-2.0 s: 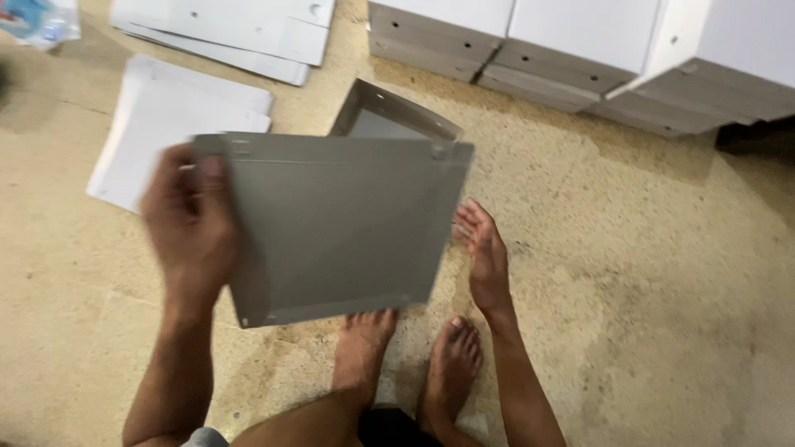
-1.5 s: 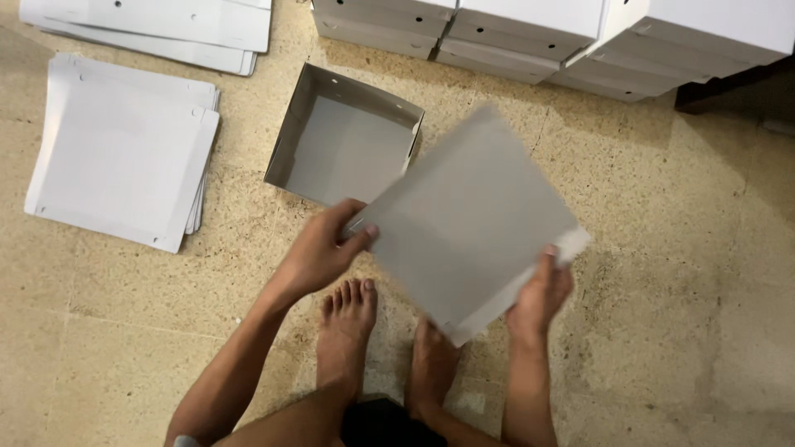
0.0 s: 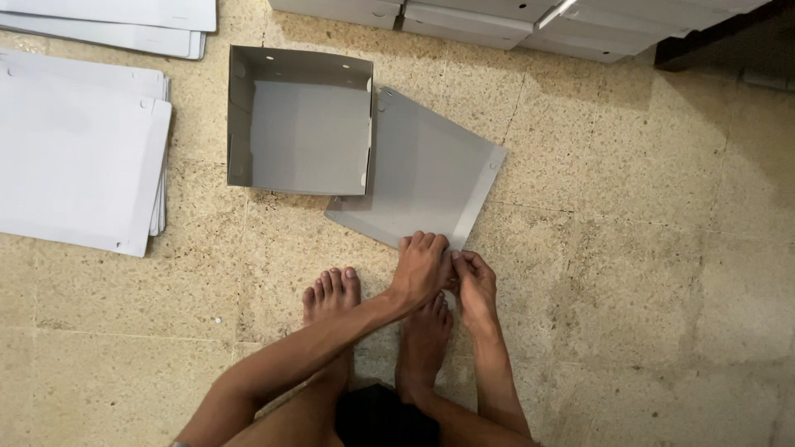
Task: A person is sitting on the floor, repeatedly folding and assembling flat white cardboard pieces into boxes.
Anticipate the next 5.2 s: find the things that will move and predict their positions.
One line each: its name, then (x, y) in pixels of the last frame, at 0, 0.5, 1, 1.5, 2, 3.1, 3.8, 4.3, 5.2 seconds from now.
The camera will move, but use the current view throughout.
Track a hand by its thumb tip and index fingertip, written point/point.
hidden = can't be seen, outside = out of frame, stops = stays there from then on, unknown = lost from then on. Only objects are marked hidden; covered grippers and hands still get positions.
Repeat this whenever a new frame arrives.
gray foldable cardboard lid sheet: (414, 178) (409, 170) (409, 168) (409, 169) (402, 168) (399, 170) (397, 167) (390, 164) (388, 166)
left hand: (445, 259)/(443, 254) (437, 244)/(440, 245) (436, 245)/(439, 244) (436, 246)/(438, 245) (431, 247)/(438, 245) (423, 253)/(430, 248) (422, 251)/(425, 245) (416, 248)/(414, 241) (413, 245)/(411, 249)
right hand: (454, 252)/(449, 256) (447, 251)/(444, 251) (445, 247)/(442, 249) (438, 248)/(442, 251) (437, 245)/(438, 250) (428, 252)/(432, 251) (421, 246)/(425, 249) stops

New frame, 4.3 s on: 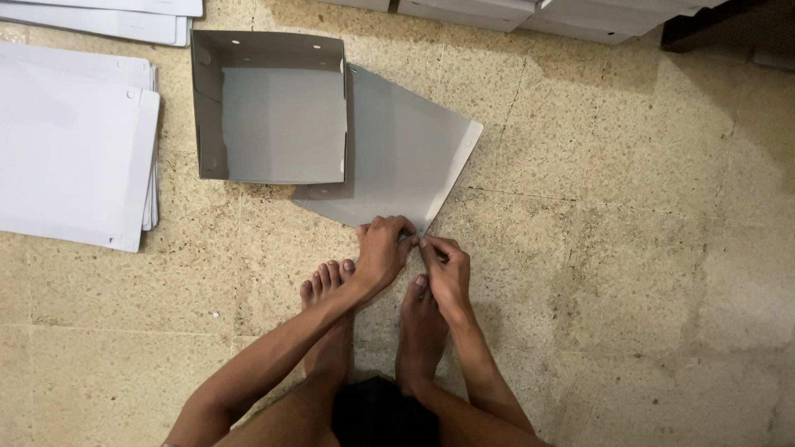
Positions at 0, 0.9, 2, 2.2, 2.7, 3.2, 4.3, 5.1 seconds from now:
gray foldable cardboard lid sheet: (386, 155) (384, 157) (382, 161) (381, 160) (403, 182) (431, 193) (417, 201) (417, 206)
left hand: (414, 241)/(412, 234) (411, 238)/(409, 241) (400, 229)/(402, 231) (398, 230)/(399, 231) (402, 235)/(408, 228) (362, 242)/(351, 234) (465, 155)/(484, 138) (492, 150)/(486, 148)
right hand: (422, 239)/(419, 237) (422, 237)/(425, 237) (404, 243)/(412, 258) (407, 242)/(410, 259) (438, 257)/(441, 267) (473, 254)/(475, 270) (486, 188)/(494, 192) (492, 163)/(483, 164)

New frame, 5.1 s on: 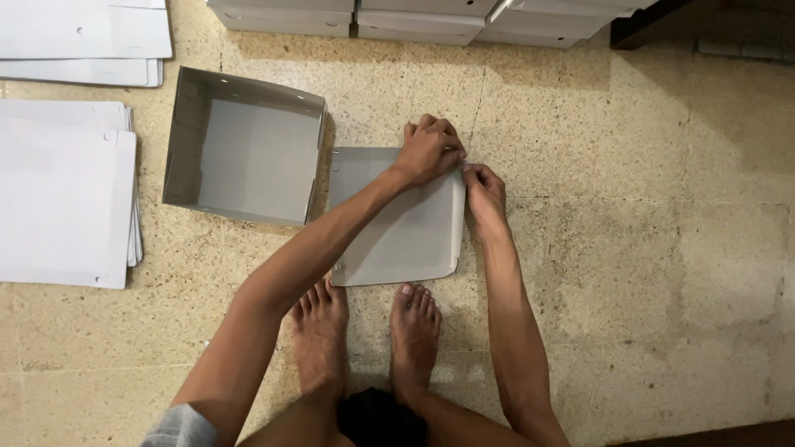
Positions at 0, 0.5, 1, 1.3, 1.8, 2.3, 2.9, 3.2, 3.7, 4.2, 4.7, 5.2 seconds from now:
gray foldable cardboard lid sheet: (397, 216) (391, 216) (385, 214) (383, 214) (380, 215) (375, 213) (373, 212) (369, 214) stops
left hand: (462, 156)/(458, 154) (449, 165)/(451, 165) (445, 168)/(447, 162) (446, 169)/(446, 163) (441, 169)/(443, 167) (441, 172)/(441, 165) (440, 176)/(442, 171) (435, 177)/(439, 173) (431, 177)/(438, 174) (435, 176)/(439, 182) (429, 179)/(431, 183) (414, 194)/(418, 196)
right hand: (464, 168)/(456, 170) (453, 165)/(449, 165) (445, 167)/(443, 167) (444, 169)/(443, 168) (443, 168)/(442, 169) (444, 168)/(440, 170) (447, 177)/(445, 177) (443, 180)/(441, 181) (438, 181)/(437, 181) (443, 187)/(438, 183) (439, 180)/(439, 188) (436, 179)/(439, 189)

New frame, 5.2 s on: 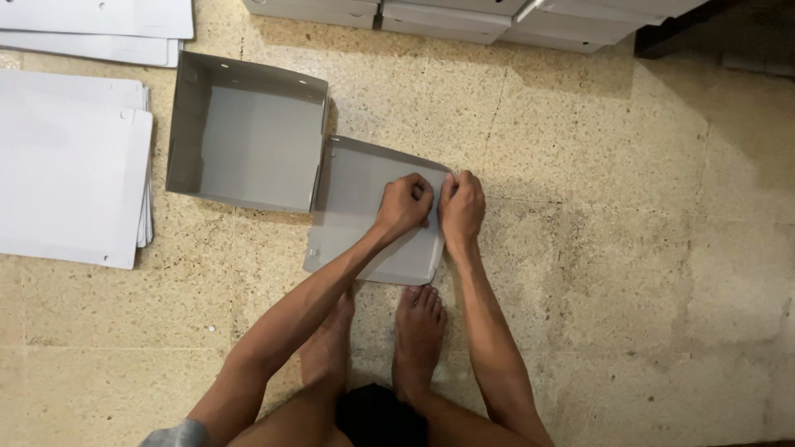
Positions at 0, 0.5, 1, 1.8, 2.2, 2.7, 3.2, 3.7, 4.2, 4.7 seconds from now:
gray foldable cardboard lid sheet: (379, 214) (378, 212) (376, 210) (378, 209) (410, 204) (432, 168) (425, 164) (431, 161) (428, 160) (415, 154)
left hand: (428, 192)/(431, 195) (426, 193)/(429, 196) (414, 237)/(420, 206) (419, 243)/(424, 204) (444, 250)/(456, 219) (459, 213)/(456, 189) (429, 234)/(442, 221) (458, 236)/(455, 230) (453, 239)/(447, 233) (438, 225)/(433, 226)
right hand: (450, 179)/(452, 189) (447, 180)/(449, 195) (433, 241)/(438, 254) (427, 263)/(431, 282) (463, 218)/(488, 221) (460, 237)/(460, 239) (483, 235)/(477, 236) (477, 228)/(467, 236) (464, 237)/(456, 242) (448, 235)/(439, 239)

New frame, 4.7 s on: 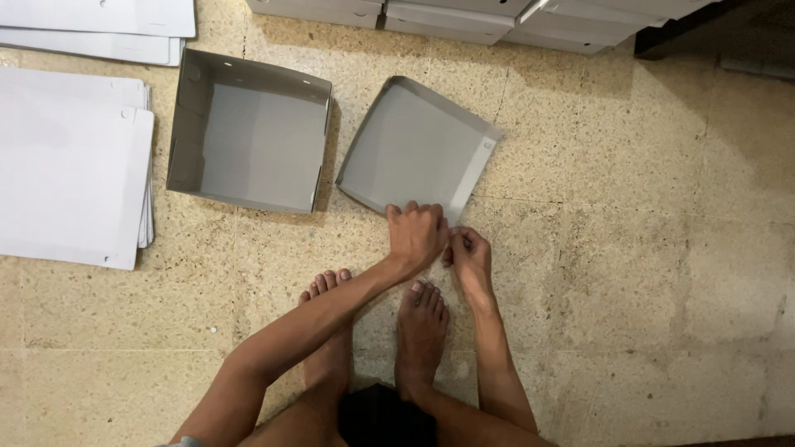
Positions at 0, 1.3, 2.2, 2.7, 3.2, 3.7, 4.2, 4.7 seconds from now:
gray foldable cardboard lid sheet: (419, 154) (407, 153) (394, 154) (386, 152) (385, 152) (381, 150) (395, 167) (406, 204)
left hand: (441, 225)/(435, 226) (434, 224)/(436, 223) (427, 224)/(430, 225) (425, 220)/(427, 219) (416, 221)/(417, 221) (409, 221)/(410, 218) (383, 199)/(374, 192) (341, 249)/(336, 254)
right hand: (451, 235)/(442, 238) (438, 225)/(439, 227) (431, 226)/(433, 227) (425, 222)/(424, 221) (427, 227)/(423, 223) (417, 219)/(420, 235) (433, 238)/(433, 249) (445, 258)/(450, 277)

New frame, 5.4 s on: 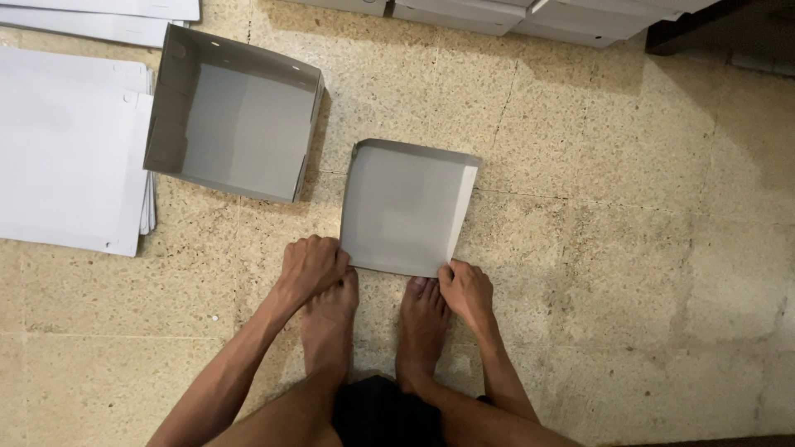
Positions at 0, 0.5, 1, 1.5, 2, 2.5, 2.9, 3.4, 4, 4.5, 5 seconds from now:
left hand: (339, 256)/(330, 266) (339, 259)/(330, 267) (338, 258)/(331, 267) (338, 258)/(331, 267) (338, 246)/(329, 249) (336, 250)/(325, 254) (330, 254)/(320, 263) (330, 253)/(320, 265) (345, 239)/(322, 258) (467, 165)/(479, 158) (468, 157)/(468, 166)
right hand: (445, 267)/(448, 287) (444, 273)/(448, 293) (443, 274)/(449, 295) (443, 273)/(449, 296) (445, 260)/(448, 281) (442, 265)/(444, 280) (438, 267)/(443, 285) (437, 272)/(445, 292) (441, 267)/(446, 287) (470, 178)/(469, 178) (468, 179)/(462, 179)

